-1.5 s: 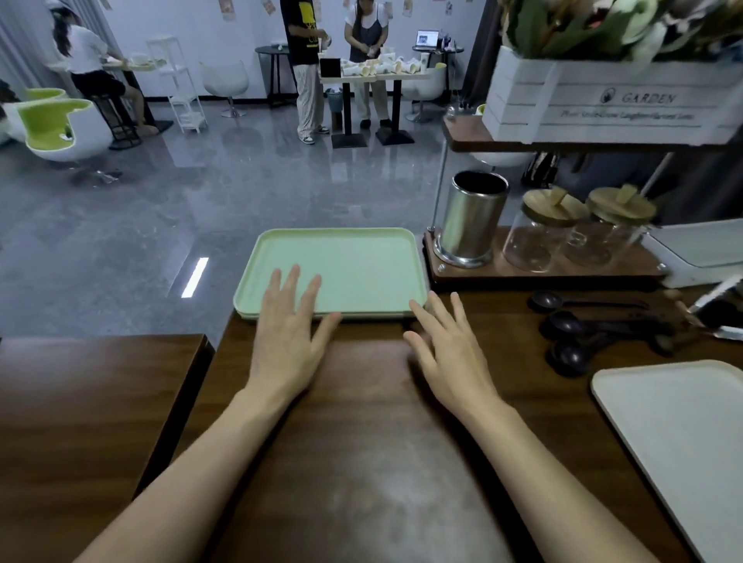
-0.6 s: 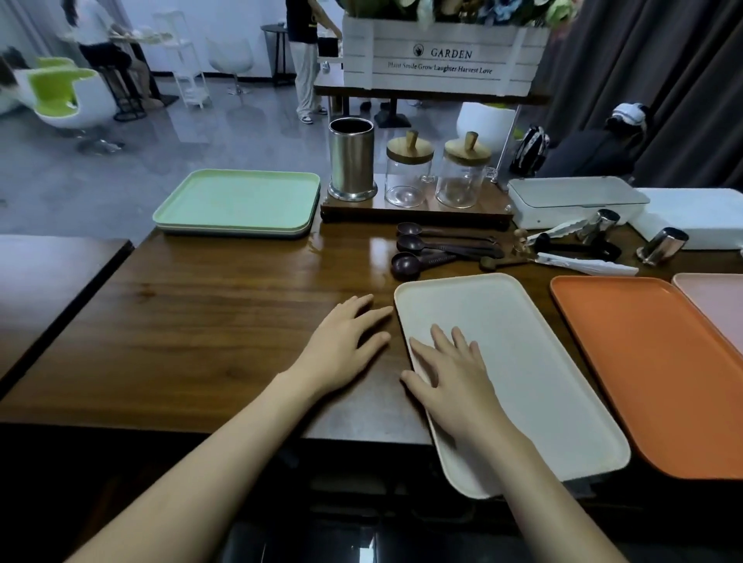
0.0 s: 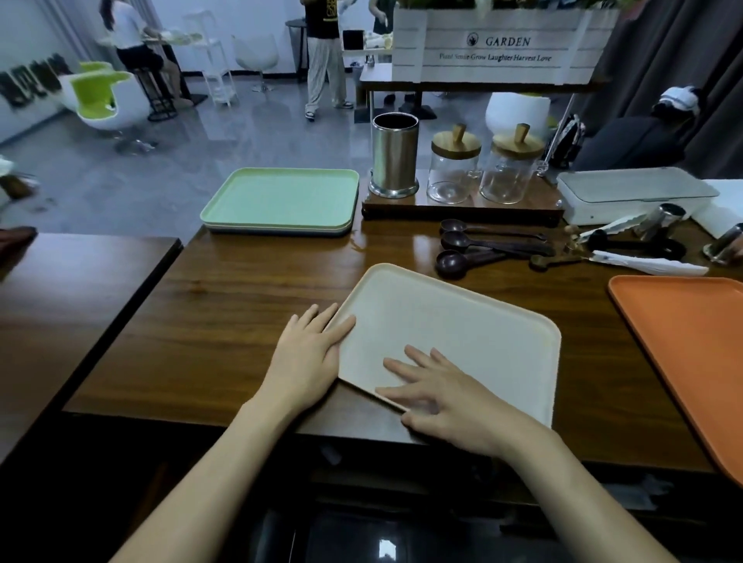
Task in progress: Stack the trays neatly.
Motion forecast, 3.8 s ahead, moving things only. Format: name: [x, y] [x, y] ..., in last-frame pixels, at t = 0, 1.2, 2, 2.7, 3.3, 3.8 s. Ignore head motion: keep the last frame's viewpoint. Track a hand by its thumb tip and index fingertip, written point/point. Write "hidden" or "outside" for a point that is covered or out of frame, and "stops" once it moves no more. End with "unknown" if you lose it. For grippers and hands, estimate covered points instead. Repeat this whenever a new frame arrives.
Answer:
cream tray: [450, 342] [304, 320] [268, 178] [279, 192] [289, 189] [289, 189]
left hand: [333, 336]/[351, 314] [233, 321]/[230, 304] [218, 182]/[222, 180] [237, 194]/[239, 191] [263, 201]/[263, 188] [553, 294]/[560, 264]
right hand: [400, 410]/[371, 384] [358, 327]/[379, 304] [305, 176]/[326, 192] [325, 199]/[333, 208] [357, 228]/[375, 207] [605, 308]/[610, 284]

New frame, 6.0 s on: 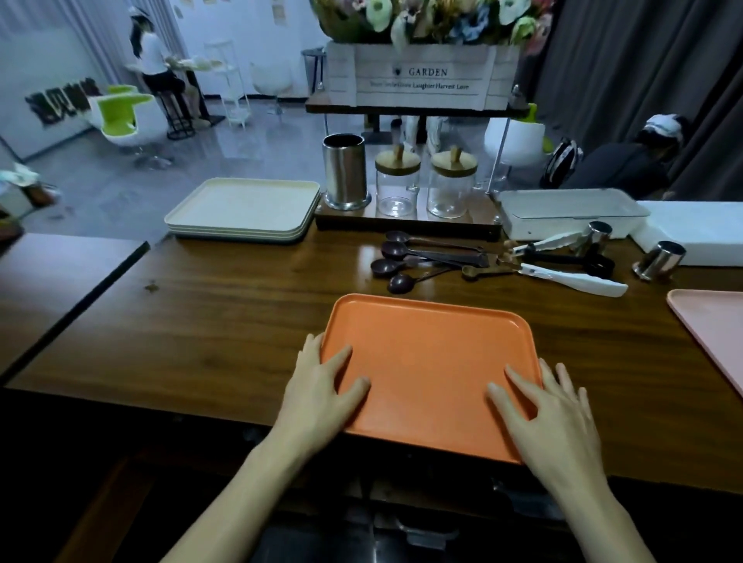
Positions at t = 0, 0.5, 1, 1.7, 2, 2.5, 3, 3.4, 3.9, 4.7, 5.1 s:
orange tray: [430, 371] [311, 319] [234, 235] [255, 209] [253, 209] [247, 202] stops
pink tray: [714, 327] [714, 327] [714, 327] [714, 327] [714, 327] [714, 327] [714, 327] [714, 327] outside outside [694, 436]
left hand: [368, 373]/[345, 338] [247, 319]/[232, 298] [166, 226]/[160, 222] [204, 196]/[204, 195] [203, 198]/[205, 199] [203, 203]/[201, 194] [413, 291]/[415, 259] [628, 346]/[626, 312] [736, 381]/[724, 347] [630, 435]/[576, 386] [535, 424]/[488, 393]

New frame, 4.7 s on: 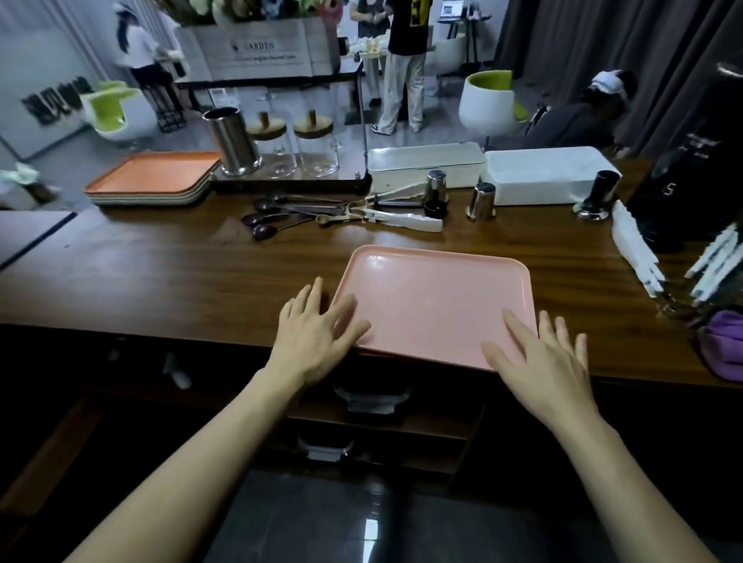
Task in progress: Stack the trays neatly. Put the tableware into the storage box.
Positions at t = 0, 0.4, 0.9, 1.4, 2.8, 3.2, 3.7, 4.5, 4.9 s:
pink tray: [435, 304] [365, 302] [174, 279] [131, 239] [162, 177] stops
left hand: [363, 321]/[354, 295] [299, 318]/[286, 303] [85, 295]/[89, 288] [57, 250]/[51, 247] [106, 178]/[113, 179] [104, 181]/[110, 178] [108, 186]/[106, 181] [266, 231]/[271, 206] [354, 184]/[354, 164]
right hand: [488, 338]/[507, 310] [407, 334]/[428, 310] [199, 294]/[230, 271] [159, 243]/[181, 226] [169, 177]/[182, 185] [167, 178]/[189, 179] [165, 198]/[172, 182] [292, 224]/[304, 203] [389, 180]/[400, 164]

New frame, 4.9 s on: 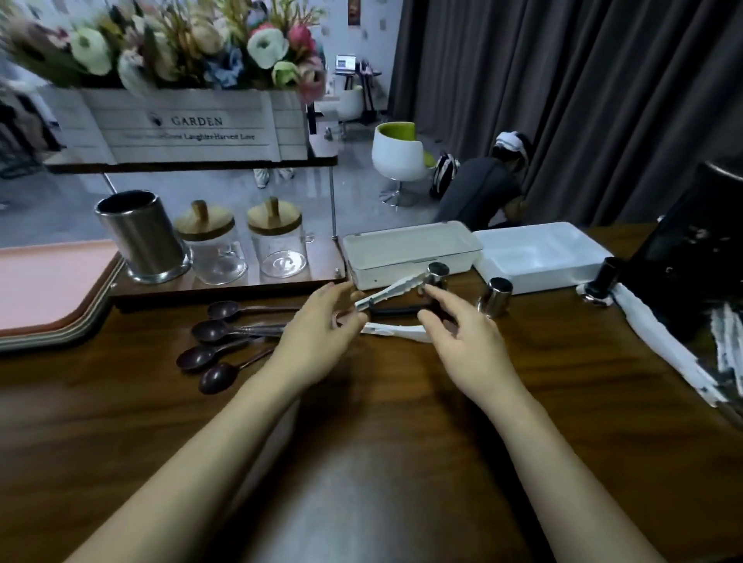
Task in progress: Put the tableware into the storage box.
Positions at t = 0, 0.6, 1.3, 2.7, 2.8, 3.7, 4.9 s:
white storage box with clear hinged lid: [411, 252] [400, 256] [403, 234] [515, 398] [518, 395] [512, 397] [489, 378]
white tongs: [668, 346] [668, 346] [668, 346] [668, 346] [668, 346] [668, 346] [689, 377]
left hand: [364, 311]/[355, 278] [388, 261]/[368, 244] [384, 252]/[371, 222] [504, 430]/[486, 381] [512, 425]/[487, 374] [551, 468]/[500, 385] [529, 442]/[477, 372]
right hand: [422, 310]/[426, 282] [470, 247]/[470, 233] [497, 231]/[495, 211] [690, 357]/[679, 328] [674, 370]/[674, 323] [647, 374]/[640, 358] [710, 404]/outside

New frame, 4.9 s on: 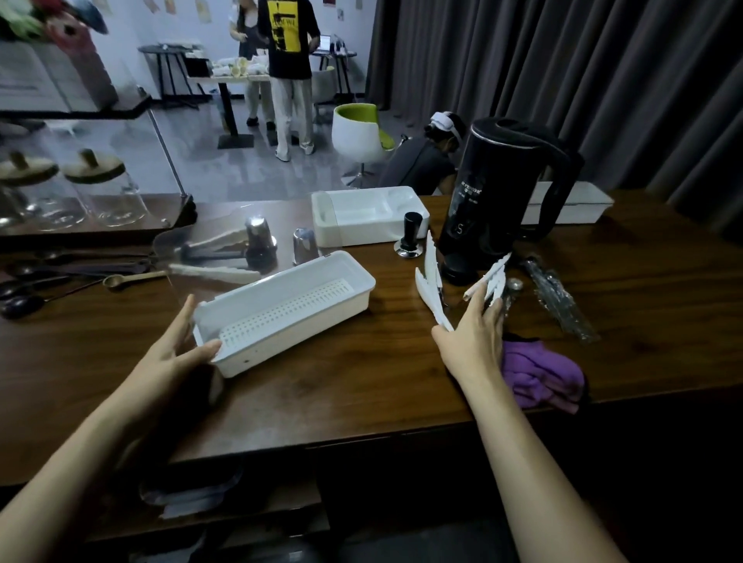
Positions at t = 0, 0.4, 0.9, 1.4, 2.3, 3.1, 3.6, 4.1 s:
white storage box with clear hinged lid: [282, 312] [278, 312] [280, 312] [280, 314] [302, 320] [331, 323] [328, 323] [319, 329]
white tongs: [441, 309] [435, 305] [438, 313] [346, 294] [296, 311] [328, 306] [327, 313] [327, 313]
left hand: [226, 342]/[200, 288] [221, 338]/[201, 290] [217, 336]/[201, 289] [217, 338]/[206, 292] [238, 333]/[230, 284] [246, 310]/[254, 289] [243, 313]/[252, 291] [233, 315]/[245, 293]
right hand: [441, 328]/[491, 282] [418, 317]/[493, 289] [430, 328]/[485, 288] [354, 332]/[369, 283] [341, 325]/[318, 299] [372, 318]/[342, 304] [427, 302]/[454, 278] [421, 329]/[463, 278]

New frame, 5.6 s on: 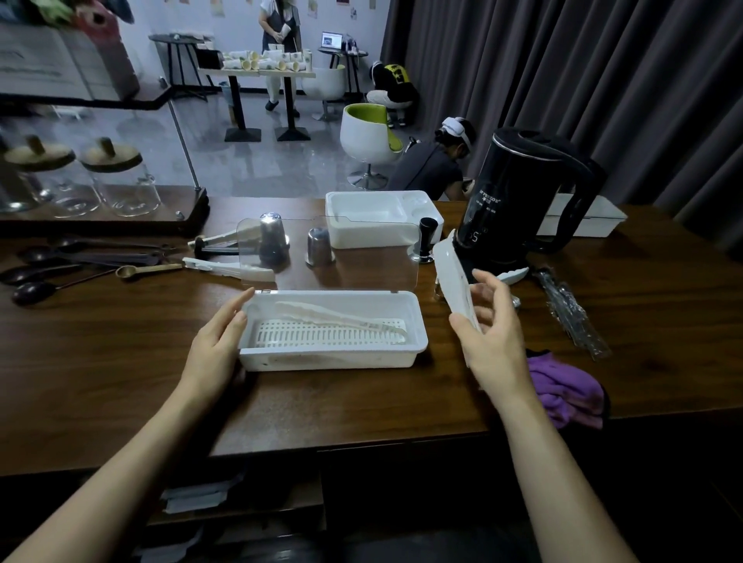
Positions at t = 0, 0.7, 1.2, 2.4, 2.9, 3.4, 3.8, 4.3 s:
white storage box with clear hinged lid: [332, 331] [336, 338] [336, 335] hidden hidden [254, 351] [254, 354] [259, 351]
white tongs: [457, 288] [291, 307] [299, 320] [287, 339] stops
white tongs: [506, 277] [506, 277] [506, 277] [480, 273] [459, 315] [390, 339] [376, 311] [346, 283]
right hand: [454, 311]/[476, 269] [301, 320]/[286, 295] [305, 333]/[289, 312] [448, 284]/[446, 277] [416, 339]/[427, 354] [390, 361]/[408, 336] [359, 327]/[407, 280] [347, 298]/[347, 254]

